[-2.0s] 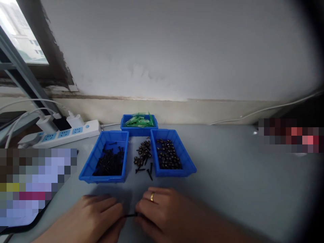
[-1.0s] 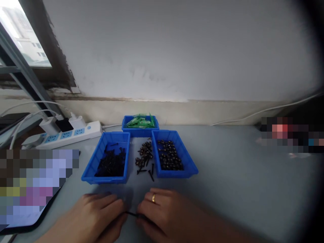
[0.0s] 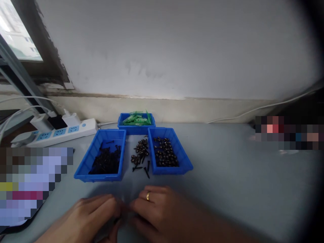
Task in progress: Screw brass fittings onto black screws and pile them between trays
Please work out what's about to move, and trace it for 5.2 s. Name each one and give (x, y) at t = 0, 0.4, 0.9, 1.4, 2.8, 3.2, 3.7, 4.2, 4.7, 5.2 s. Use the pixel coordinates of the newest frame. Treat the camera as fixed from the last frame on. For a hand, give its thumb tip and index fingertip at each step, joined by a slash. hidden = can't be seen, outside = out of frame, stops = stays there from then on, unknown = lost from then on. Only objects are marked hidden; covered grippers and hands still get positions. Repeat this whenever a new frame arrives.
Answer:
black screw: (129, 216) (130, 216) (128, 208) (127, 224) (127, 217) (128, 216) (130, 214) (129, 208) stops
left hand: (109, 217)/(118, 224) (119, 213)/(122, 223) (120, 211)/(116, 220) (124, 226)/(131, 218) (123, 217)/(125, 216) (114, 216)/(124, 224) (124, 213)/(126, 221) (118, 211)/(118, 220) (119, 211)/(119, 221) (124, 224)/(127, 228)
right hand: (129, 220)/(135, 219) (128, 222)/(139, 223) (134, 212)/(137, 216) (133, 218)/(136, 223) (133, 213)/(136, 221) (130, 216)/(136, 221) (131, 220)/(134, 222) (134, 213)/(134, 213) (136, 212)/(133, 214) (131, 222)/(135, 225)

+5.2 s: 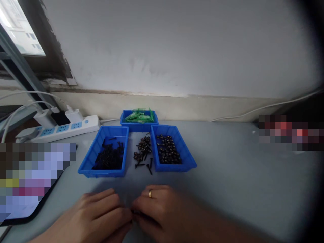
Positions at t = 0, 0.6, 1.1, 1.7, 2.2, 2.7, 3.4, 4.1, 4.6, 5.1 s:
black screw: (132, 206) (133, 209) (132, 209) (132, 207) (132, 215) (132, 202) (132, 202) (132, 211) (133, 213) (133, 215)
left hand: (128, 220)/(130, 224) (122, 212)/(131, 214) (125, 211)/(130, 212) (119, 207)/(123, 210) (127, 216)/(121, 218) (122, 205)/(118, 218) (121, 208)/(117, 222) (124, 212)/(129, 211) unknown
right hand: (134, 218)/(137, 222) (137, 214)/(139, 215) (137, 214)/(141, 214) (137, 214)/(141, 213) (136, 219)/(132, 217) (136, 212)/(138, 204) (136, 211)/(138, 205) (132, 212)/(139, 217) (134, 219)/(139, 218) (131, 229)/(140, 223)

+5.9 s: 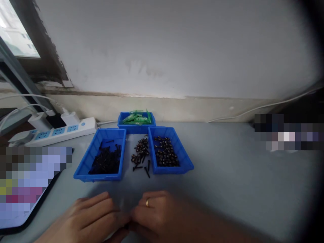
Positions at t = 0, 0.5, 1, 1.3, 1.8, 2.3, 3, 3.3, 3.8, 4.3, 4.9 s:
black screw: (128, 219) (126, 219) (128, 212) (128, 218) (129, 215) (130, 213) (128, 209) (129, 212) (129, 205) stops
left hand: (120, 218)/(129, 220) (115, 216)/(117, 227) (116, 211)/(119, 220) (120, 219)/(128, 221) (112, 211)/(120, 223) (122, 213)/(119, 228) (119, 211)/(114, 225) (121, 212)/(115, 225) (119, 208)/(115, 222) (120, 208)/(116, 221) (119, 212)/(116, 226)
right hand: (129, 225)/(137, 229) (129, 227)/(137, 228) (136, 213)/(135, 218) (133, 216)/(137, 223) (131, 217)/(141, 222) (131, 215)/(139, 221) (136, 216)/(140, 216) (138, 215)/(141, 217) (138, 209)/(136, 208) (133, 216)/(133, 204) (133, 214)/(133, 207)

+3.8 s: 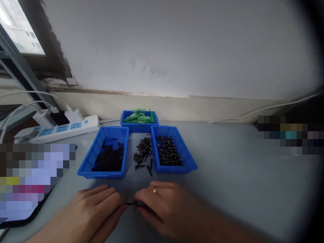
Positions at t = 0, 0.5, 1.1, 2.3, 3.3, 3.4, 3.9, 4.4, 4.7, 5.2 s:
right hand: (141, 208)/(139, 207) (136, 215)/(136, 203) (136, 213)/(136, 205) (138, 208)/(139, 211) (136, 209)/(134, 206) (135, 207)/(134, 207) (137, 209)/(135, 201) (138, 211)/(137, 204) (139, 207)/(141, 209) (138, 211)/(138, 207)

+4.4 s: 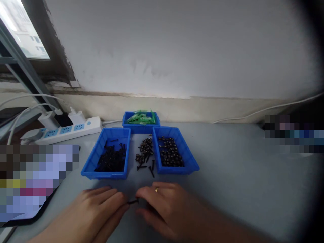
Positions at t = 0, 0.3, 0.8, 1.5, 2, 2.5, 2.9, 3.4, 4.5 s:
black screw: (133, 202) (135, 204) (132, 206) (132, 208) (134, 206) (131, 212) hidden hidden hidden
left hand: (122, 208)/(119, 223) (124, 208)/(120, 221) (124, 208)/(119, 223) (126, 209)/(119, 225) (125, 210)/(118, 225) (127, 212)/(124, 219) (131, 216)/(136, 222) (131, 216)/(122, 226) (131, 215)/(142, 213)
right hand: (140, 211)/(139, 205) (141, 208)/(143, 210) (139, 211)/(139, 207) (140, 211)/(144, 214) (137, 211)/(142, 212) (136, 214)/(140, 216) (133, 217)/(140, 223) (136, 218)/(137, 221) (139, 215)/(141, 222)

